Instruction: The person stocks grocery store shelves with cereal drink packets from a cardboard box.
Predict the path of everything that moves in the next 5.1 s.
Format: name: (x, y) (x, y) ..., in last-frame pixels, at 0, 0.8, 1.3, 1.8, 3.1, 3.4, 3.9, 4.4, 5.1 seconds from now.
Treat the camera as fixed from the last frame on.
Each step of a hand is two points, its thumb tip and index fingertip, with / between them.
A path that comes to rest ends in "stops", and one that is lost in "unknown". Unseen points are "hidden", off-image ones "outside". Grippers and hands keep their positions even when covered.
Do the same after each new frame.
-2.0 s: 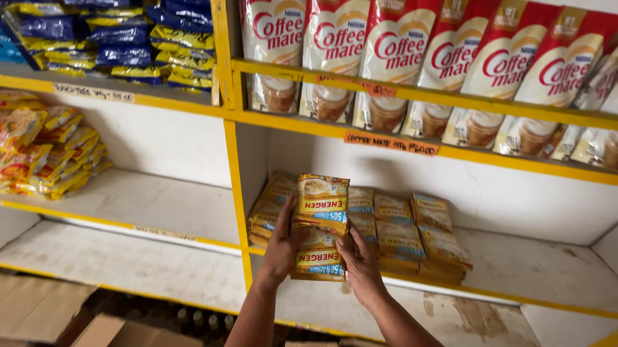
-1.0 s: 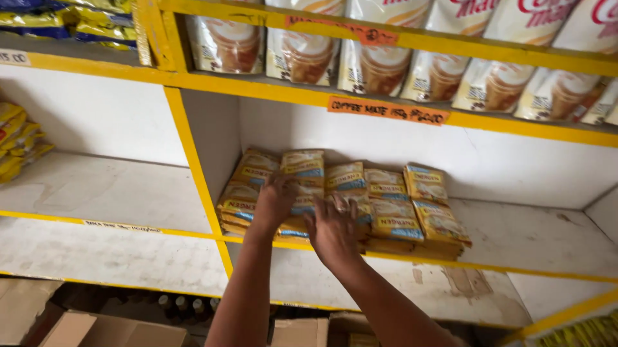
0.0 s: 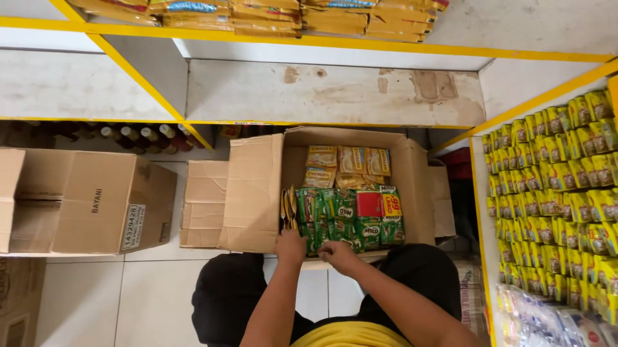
yellow Energen packet bundle: (289, 210) (291, 260) (331, 318) outside outside outside (305, 312) (324, 283) outside
left hand: (304, 234)/(293, 235) (266, 265)/(268, 265) (270, 265)/(287, 279) (249, 266)/(307, 263) (292, 270)/(322, 262) (257, 254)/(270, 223) (284, 263)/(292, 236) (272, 269)/(308, 236) (274, 303)/(315, 239)
right hand: (320, 255)/(320, 253) (319, 252)/(318, 235) (331, 289)/(326, 268) outside (368, 299)/(383, 299) (380, 247)/(379, 244) (361, 214)/(349, 205) (344, 254)/(343, 236) (432, 264)/(431, 257)

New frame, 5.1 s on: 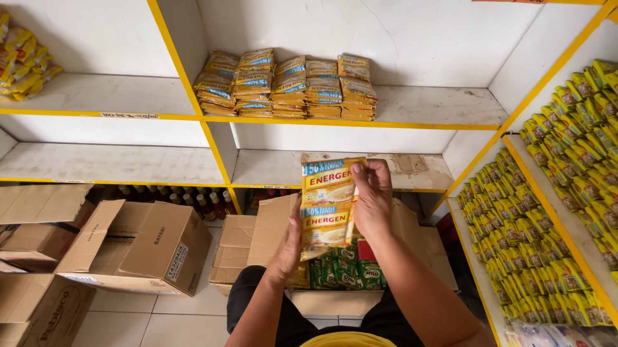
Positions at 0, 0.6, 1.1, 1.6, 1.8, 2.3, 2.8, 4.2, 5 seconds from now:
yellow Energen packet bundle: (329, 207) (292, 207) (305, 276) (304, 250) (302, 254) (299, 248) (302, 240) (290, 206) (252, 122)
left hand: (290, 216)/(314, 205) (288, 211)/(291, 200) (298, 273)/(295, 254) (298, 246)/(295, 228) (294, 242)/(293, 222) (292, 231)/(284, 219) (288, 219)/(291, 213) (272, 184)/(265, 175) (220, 126)/(210, 114)
right hand: (354, 172)/(355, 172) (346, 235)/(328, 272) (339, 226)/(313, 233) (313, 230)/(313, 211) (339, 222)/(333, 228) (321, 241)/(311, 232) (335, 234)/(322, 234) (309, 199)/(307, 175) (244, 104)/(249, 83)

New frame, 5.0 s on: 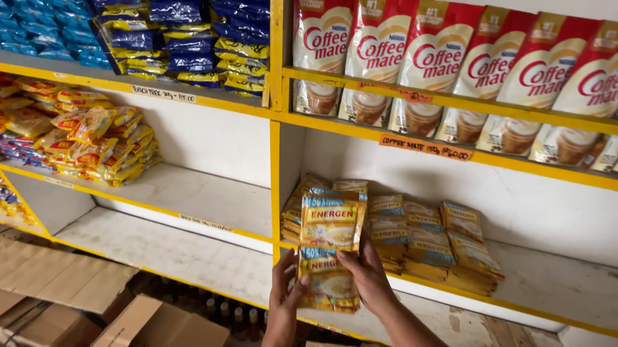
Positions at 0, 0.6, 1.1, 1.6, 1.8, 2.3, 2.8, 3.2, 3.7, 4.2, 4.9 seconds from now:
yellow Energen packet bundle: (330, 251) (321, 186) (311, 188) stops
left hand: (307, 276)/(295, 251) (304, 202)/(297, 194) (313, 224)/(308, 209) (315, 247)/(309, 227) (337, 320)/(334, 314) outside outside outside outside outside outside
right hand: (341, 251)/(349, 224) (327, 187)/(335, 178) (318, 212)/(327, 202) (320, 245)/(321, 232) (341, 313)/(342, 309) outside outside outside outside outside outside

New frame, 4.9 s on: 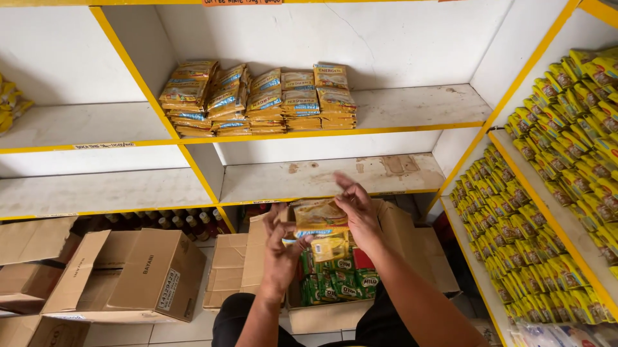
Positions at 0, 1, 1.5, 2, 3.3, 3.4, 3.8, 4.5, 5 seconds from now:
yellow Energen packet bundle: (322, 231) (301, 227) (308, 253) (298, 233) (259, 76) (260, 78) (264, 84) (260, 102) (260, 102)
left hand: (311, 236)/(298, 229) (286, 220)/(292, 211) (297, 244)/(301, 240) (286, 225)/(286, 212) (255, 107)/(251, 94) (254, 106)/(251, 92) (254, 109)/(253, 94) (268, 134)/(261, 120) (330, 299)/(330, 292)
right hand: (338, 199)/(344, 201) (348, 248)/(352, 284) (332, 252)/(329, 242) (325, 223)/(318, 203) (273, 77)/(275, 58) (273, 79)/(275, 64) (279, 82)/(280, 72) (273, 112)/(274, 103) (354, 255)/(356, 255)

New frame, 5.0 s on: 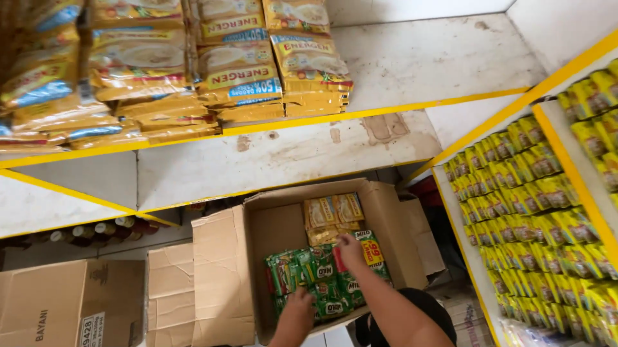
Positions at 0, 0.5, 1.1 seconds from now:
left hand: (314, 312)/(314, 301) (325, 311)/(324, 304) (322, 280)/(315, 268)
right hand: (338, 239)/(340, 235) (356, 219)/(352, 220) (347, 231)/(346, 221)

